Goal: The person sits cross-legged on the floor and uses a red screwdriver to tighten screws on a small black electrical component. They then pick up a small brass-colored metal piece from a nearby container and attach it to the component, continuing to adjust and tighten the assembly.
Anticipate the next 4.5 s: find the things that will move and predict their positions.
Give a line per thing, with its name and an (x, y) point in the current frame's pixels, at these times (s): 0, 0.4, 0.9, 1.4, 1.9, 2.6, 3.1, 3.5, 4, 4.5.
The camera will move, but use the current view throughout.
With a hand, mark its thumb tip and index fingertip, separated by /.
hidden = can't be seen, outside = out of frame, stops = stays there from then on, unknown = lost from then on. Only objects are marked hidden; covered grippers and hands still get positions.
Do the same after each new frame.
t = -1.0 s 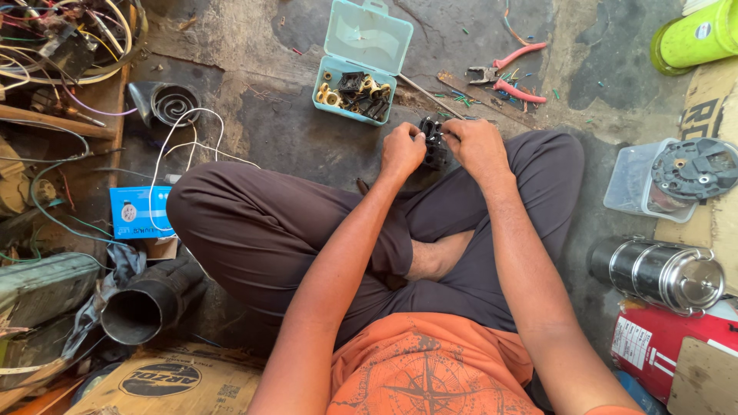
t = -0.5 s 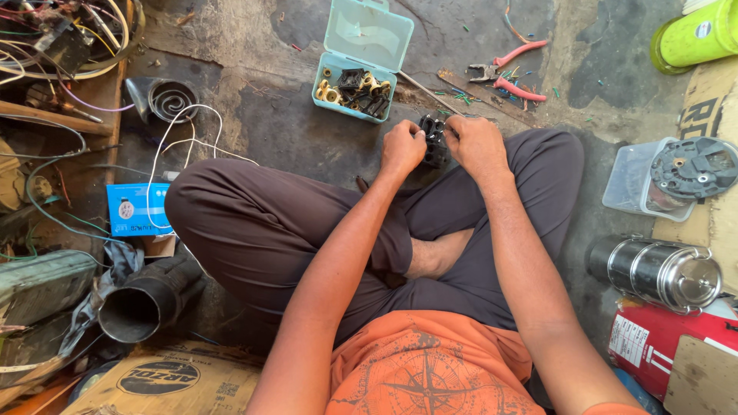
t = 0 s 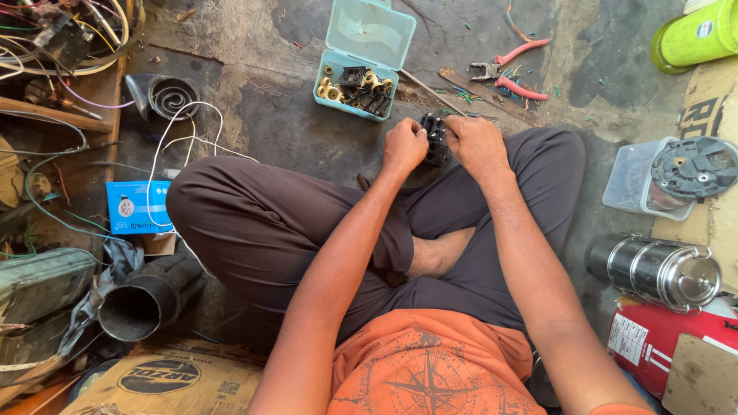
small black electrical component: (435, 137) (435, 137) (437, 136) (433, 133) (429, 131) (427, 132) (428, 142) (424, 135) (419, 127) (420, 126)
left hand: (425, 127)/(420, 128) (428, 126)/(422, 127) (430, 126)/(424, 127) (426, 123)/(420, 124) (422, 120)/(415, 120) (418, 118)/(411, 119) (398, 88)/(424, 93) (402, 96)/(425, 99) (409, 132)/(398, 122) (410, 139)/(400, 134)
right hand: (441, 126)/(443, 119) (441, 127)/(442, 120) (436, 123)/(447, 126) (431, 113)/(449, 122) (430, 115)/(444, 116) (428, 111)/(444, 118) (436, 119)/(438, 107) (425, 131)/(423, 112) (431, 129)/(431, 126) (426, 137)/(428, 134)

